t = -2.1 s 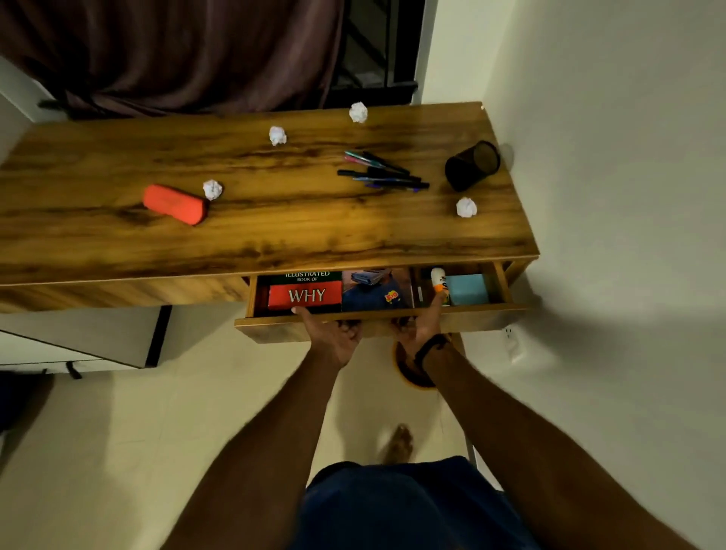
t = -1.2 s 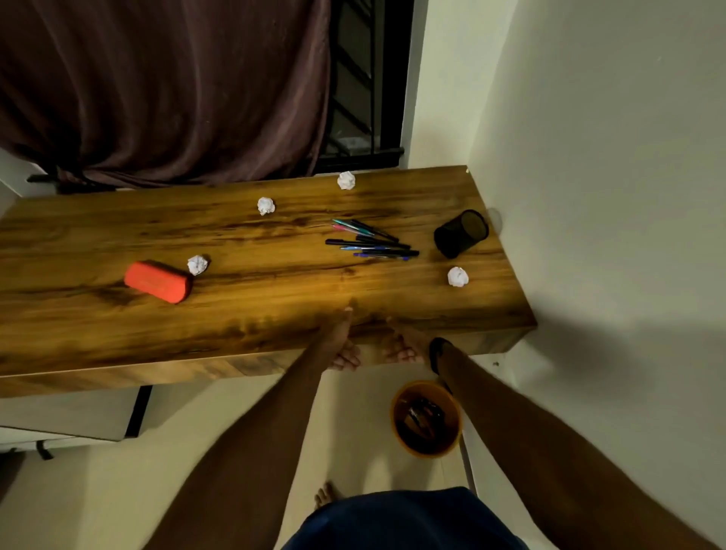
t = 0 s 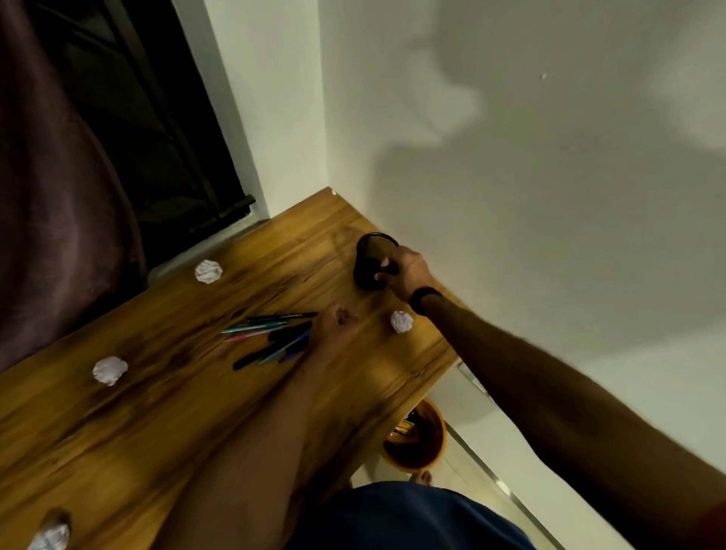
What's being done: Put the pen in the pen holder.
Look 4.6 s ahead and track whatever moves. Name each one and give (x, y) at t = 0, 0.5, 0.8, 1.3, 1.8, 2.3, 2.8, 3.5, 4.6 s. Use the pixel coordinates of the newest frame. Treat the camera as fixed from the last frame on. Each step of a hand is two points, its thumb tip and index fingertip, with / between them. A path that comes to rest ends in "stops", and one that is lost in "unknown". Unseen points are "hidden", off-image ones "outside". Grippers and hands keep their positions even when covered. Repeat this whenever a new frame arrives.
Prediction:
black mesh pen holder: (374, 261) (427, 281) stops
light blue pen: (284, 347) (284, 347) (284, 347) (284, 347) (301, 340) (315, 297) (413, 232) (431, 262) (426, 264)
dark blue capped pen: (292, 356) (292, 356) (292, 356) (292, 356) (329, 345) (361, 291) (460, 238) (439, 262) (431, 261)
left hand: (357, 318)/(354, 319) (386, 336)/(383, 337) (358, 350)/(354, 348) (279, 362)/(271, 355) (294, 350)/(291, 342) (314, 313)/(314, 308) (420, 244)/(419, 240) (434, 270)/(428, 266) (261, 360)/(249, 347)
right hand: (379, 277)/(385, 266) (429, 300)/(434, 287) (398, 304)/(405, 295) (311, 352)/(302, 343) (336, 346)/(338, 341) (362, 304)/(356, 296) (461, 242)/(466, 236) (447, 273)/(457, 256) (329, 342)/(319, 329)

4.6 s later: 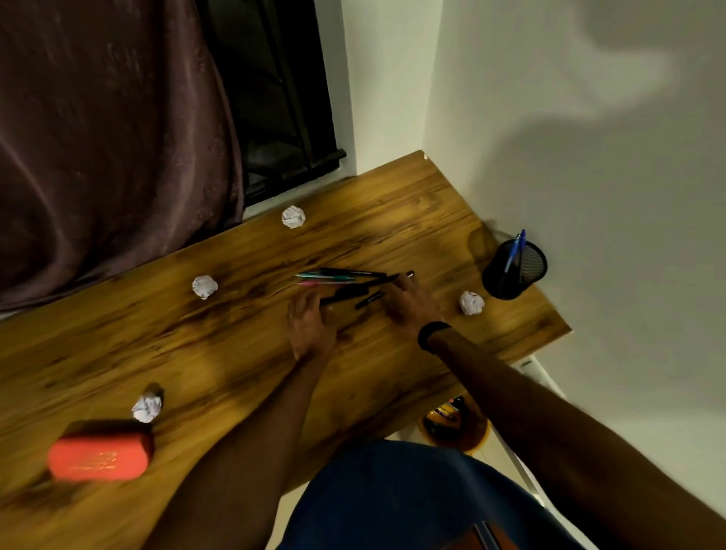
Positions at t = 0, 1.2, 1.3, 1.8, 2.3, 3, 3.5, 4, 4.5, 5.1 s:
black marker: (335, 298) (375, 240) (401, 230) (524, 218) (509, 244) stops
black marker: (383, 293) (437, 263) (464, 255) (580, 240) (545, 253) (526, 247) stops
black marker: (365, 285) (365, 285) (365, 285) (365, 285) (365, 285) (365, 285) (362, 286) (372, 307) (372, 300) (423, 267)
pink pen: (323, 282) (323, 282) (323, 282) (323, 282) (323, 282) (323, 282) (321, 284) (331, 290) (311, 293) (388, 285)
left hand: (327, 308)/(319, 294) (372, 232)/(367, 231) (400, 214)/(396, 217) (535, 213)/(527, 205) (519, 257)/(513, 231) (393, 290)/(387, 276) (313, 298)/(313, 283) (322, 287)/(316, 281) (316, 312)/(303, 301) (391, 282)/(391, 278)
right hand: (393, 307)/(385, 292) (437, 270)/(441, 258) (464, 256)/(479, 244) (570, 241)/(604, 221) (539, 266)/(559, 235) (415, 293)/(415, 280) (371, 304)/(360, 278) (371, 310)/(379, 301) (372, 303)/(376, 302) (426, 270)/(422, 279)

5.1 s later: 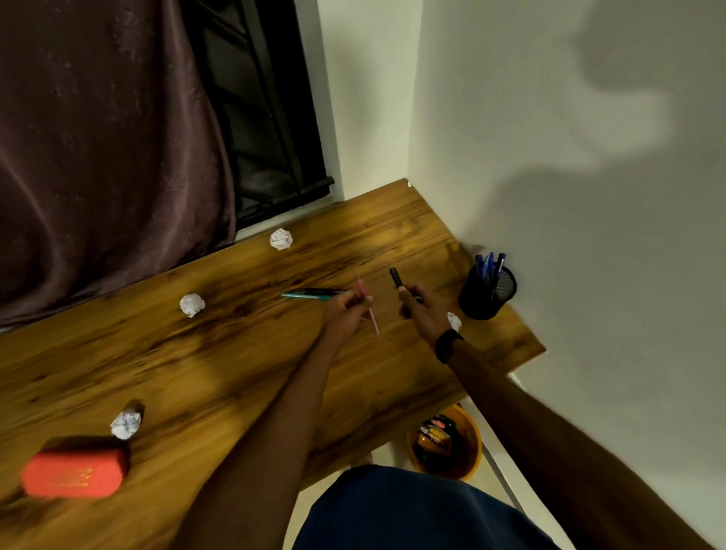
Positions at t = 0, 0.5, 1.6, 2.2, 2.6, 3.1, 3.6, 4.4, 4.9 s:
black marker: (400, 287) (532, 243) (512, 278) stops
pink pen: (368, 304) (479, 246) (489, 267) (488, 272) (488, 272) (488, 272) (488, 272) (488, 272) hidden
teal pen: (309, 296) (309, 296) (309, 296) (309, 296) (309, 296) (318, 303) (337, 284) (484, 240) (496, 262)
slim black pen: (327, 291) (327, 291) (327, 291) (327, 291) (331, 291) (366, 290) (393, 277) (541, 256) (513, 266)
left hand: (370, 301)/(370, 298) (484, 244)/(486, 232) (483, 272)/(475, 251) (344, 300)/(340, 293) (291, 305)/(279, 306) (319, 299)/(319, 297) (336, 284)/(336, 287) (483, 242)/(483, 228) (497, 270)/(492, 262)
right hand: (402, 290)/(399, 298) (530, 243)/(534, 238) (504, 282)/(522, 267) (375, 299)/(378, 286) (345, 292)/(341, 279) (373, 306)/(376, 307) (387, 295)/(385, 287) (530, 262)/(538, 259) (505, 280)/(515, 279)

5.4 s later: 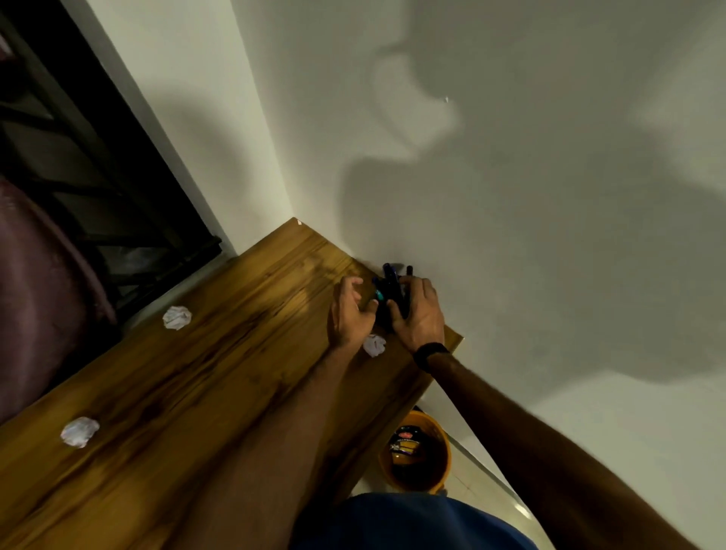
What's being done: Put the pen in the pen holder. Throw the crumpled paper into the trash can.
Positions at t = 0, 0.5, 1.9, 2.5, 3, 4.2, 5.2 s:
crumpled white paper ball: (374, 345) (373, 335) (171, 472) (186, 420) (208, 326) (313, 534) (439, 477)
crumpled white paper ball: outside outside outside hidden hidden outside (426, 478)
crumpled white paper ball: (79, 431) (79, 431) (79, 431) (79, 431) (100, 424) outside (424, 465)
crumpled white paper ball: (176, 318) (176, 318) (176, 318) (176, 318) (176, 318) (308, 525) (436, 471)
left hand: (376, 304)/(363, 284) (305, 374)/(294, 360) outside (42, 509)/(25, 504) (114, 416)/(80, 410) outside/(283, 548) (421, 456)/(426, 463)
right hand: (392, 304)/(403, 285) (353, 366)/(364, 339) (154, 496)/(160, 477) (173, 433)/(171, 422) (199, 335)/(189, 301) (291, 540)/(292, 531) (427, 469)/(425, 471)

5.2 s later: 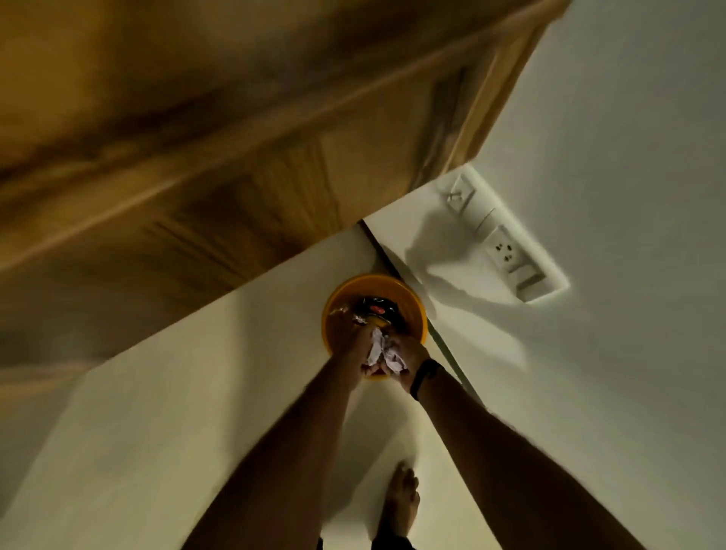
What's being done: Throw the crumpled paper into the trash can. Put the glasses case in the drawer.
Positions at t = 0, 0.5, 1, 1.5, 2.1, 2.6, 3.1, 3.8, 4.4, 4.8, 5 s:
left hand: (375, 324)/(381, 337) (375, 326)/(371, 330) (36, 511)/(63, 491) unknown
right hand: (379, 344)/(376, 347) (377, 320)/(376, 329) unknown

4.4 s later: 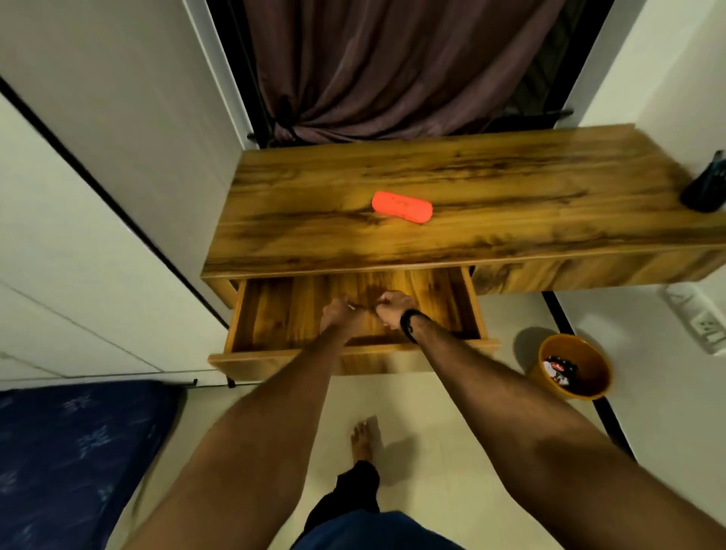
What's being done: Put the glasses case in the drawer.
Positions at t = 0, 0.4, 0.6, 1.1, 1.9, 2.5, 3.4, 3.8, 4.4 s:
plain wooden drawer: (354, 329) (354, 329) (354, 329) (354, 329) (354, 329) (354, 329) (352, 338) (354, 317) (350, 281)
red-orange glasses case: (402, 206) (402, 206) (402, 206) (399, 203) (398, 282) (419, 321) (418, 311) (418, 311) hidden
left hand: (364, 306)/(356, 305) (379, 251)/(366, 237) (381, 238)/(366, 218) (394, 258)/(372, 233) (379, 270)/(370, 268) (395, 337)/(390, 333) (320, 346)/(341, 358) (313, 312)/(348, 323) (323, 233)/(353, 252)
right hand: (375, 309)/(373, 306) (404, 250)/(407, 239) (401, 227)/(411, 207) (406, 218)/(412, 195) (405, 307)/(407, 277) (437, 339)/(434, 318) (418, 337)/(395, 364) (422, 291)/(401, 321) (413, 219)/(394, 237)

